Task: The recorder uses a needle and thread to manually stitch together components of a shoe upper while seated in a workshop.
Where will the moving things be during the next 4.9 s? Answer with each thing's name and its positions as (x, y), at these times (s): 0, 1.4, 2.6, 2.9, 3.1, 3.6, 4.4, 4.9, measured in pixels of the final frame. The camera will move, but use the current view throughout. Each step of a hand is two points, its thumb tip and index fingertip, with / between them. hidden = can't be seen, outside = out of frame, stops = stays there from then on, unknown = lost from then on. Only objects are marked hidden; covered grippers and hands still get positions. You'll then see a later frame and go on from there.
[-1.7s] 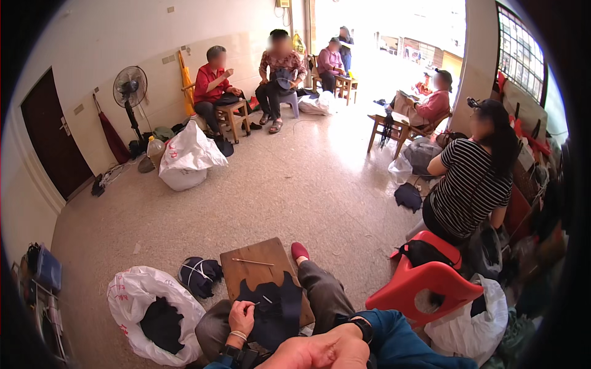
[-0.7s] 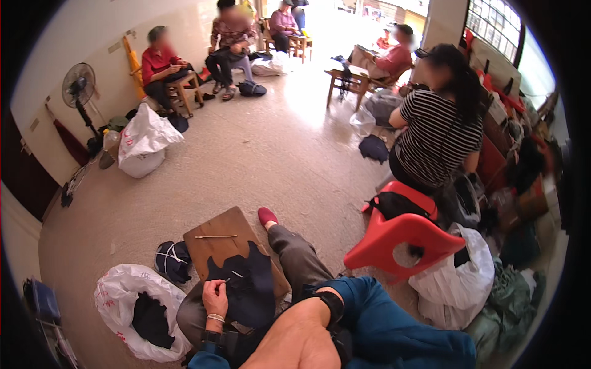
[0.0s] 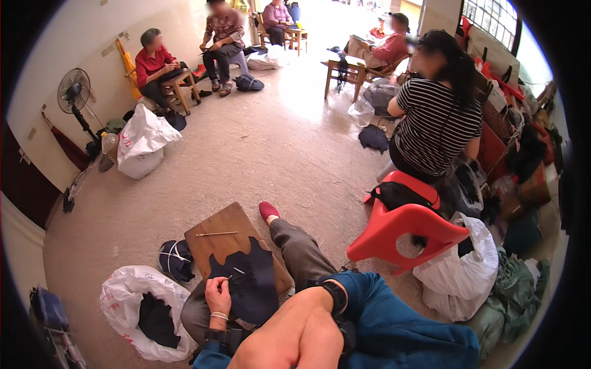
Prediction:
right hand: outside (308, 235)/(315, 237) (257, 290)/(244, 278) (258, 290)/(244, 278) (258, 291)/(243, 279) (258, 291)/(243, 279) (253, 286)/(242, 277) (253, 285)/(243, 279)

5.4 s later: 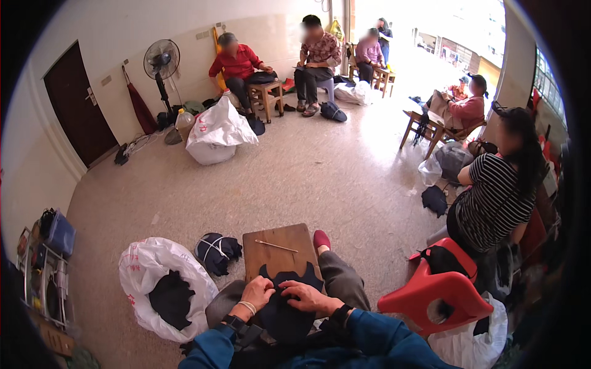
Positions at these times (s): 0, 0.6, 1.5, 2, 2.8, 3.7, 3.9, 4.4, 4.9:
right hand: (291, 303)/(284, 295) (296, 293)/(288, 286) (300, 283)/(299, 281) (295, 284)/(299, 284) (294, 283)/(301, 278) (315, 285)/(314, 282) (306, 288)/(302, 284) (285, 287)/(286, 285) (285, 291)/(285, 286)

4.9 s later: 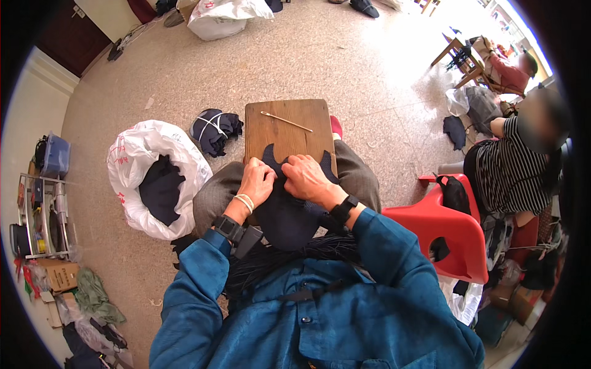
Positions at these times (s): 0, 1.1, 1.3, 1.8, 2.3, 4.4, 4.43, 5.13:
left hand: (273, 175)/(272, 177) (290, 176)/(291, 170) (298, 180)/(299, 175) (295, 176)/(295, 173) (293, 172)/(293, 171) (290, 183)/(287, 183) stops
right hand: (290, 180)/(290, 173) (310, 182)/(313, 179) (310, 180)/(311, 178) (321, 180)/(314, 174) (317, 178)/(317, 174) (307, 187)/(307, 182) stops

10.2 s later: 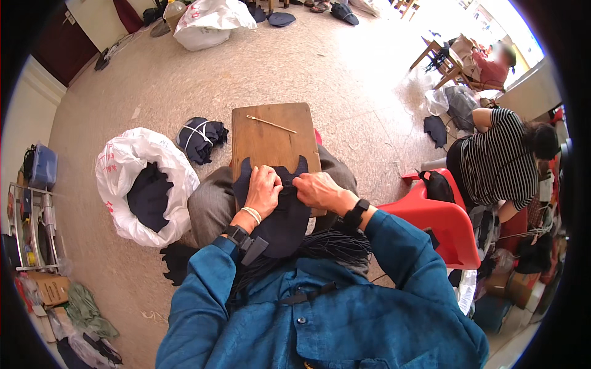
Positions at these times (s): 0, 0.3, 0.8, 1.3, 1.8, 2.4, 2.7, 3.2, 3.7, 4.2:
left hand: (280, 187)/(277, 186) (267, 176)/(264, 174) (272, 196)/(270, 192) (270, 195)/(267, 189) (281, 186)/(279, 186) (279, 187)/(277, 184) (277, 186)/(275, 183) (275, 186)/(274, 184) (270, 194)/(273, 182) (259, 196)/(261, 186)

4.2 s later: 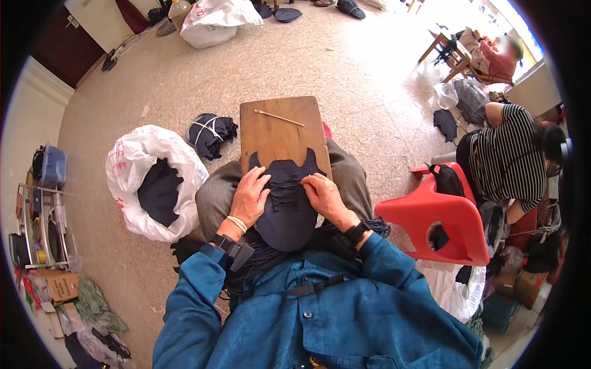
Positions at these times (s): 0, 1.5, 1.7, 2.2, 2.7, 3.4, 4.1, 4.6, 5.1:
navy fabric shoe upper: (287, 204) (281, 207) (281, 210) (283, 214) (284, 202) (283, 203) (281, 204) (276, 210) (275, 209)
right hand: (306, 184)/(305, 183) (278, 187)/(280, 186) (274, 186)/(275, 184) (274, 188)/(276, 185) (315, 177)/(313, 177) (301, 177)/(300, 175) (290, 180)/(290, 177) (272, 188)/(272, 184) (270, 185)/(271, 183)

